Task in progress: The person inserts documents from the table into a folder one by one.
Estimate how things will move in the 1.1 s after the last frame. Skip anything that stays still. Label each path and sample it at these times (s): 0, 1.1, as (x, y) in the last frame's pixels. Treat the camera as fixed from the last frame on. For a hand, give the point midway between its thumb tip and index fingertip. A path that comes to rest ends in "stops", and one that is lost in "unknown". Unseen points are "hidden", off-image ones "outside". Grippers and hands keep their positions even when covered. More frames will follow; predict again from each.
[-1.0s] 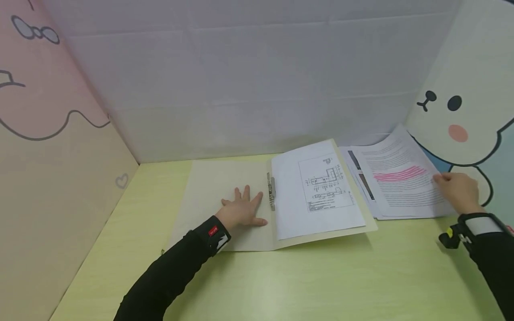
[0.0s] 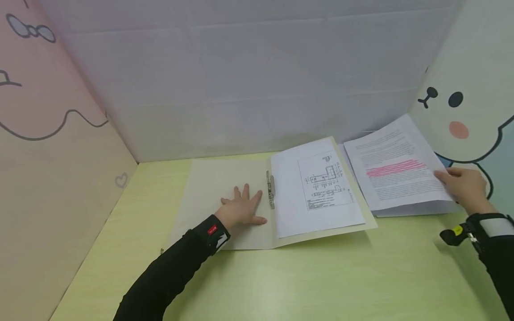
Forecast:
text sheet with pink highlighting: (395, 167) (380, 156)
right hand: (445, 171) (424, 166)

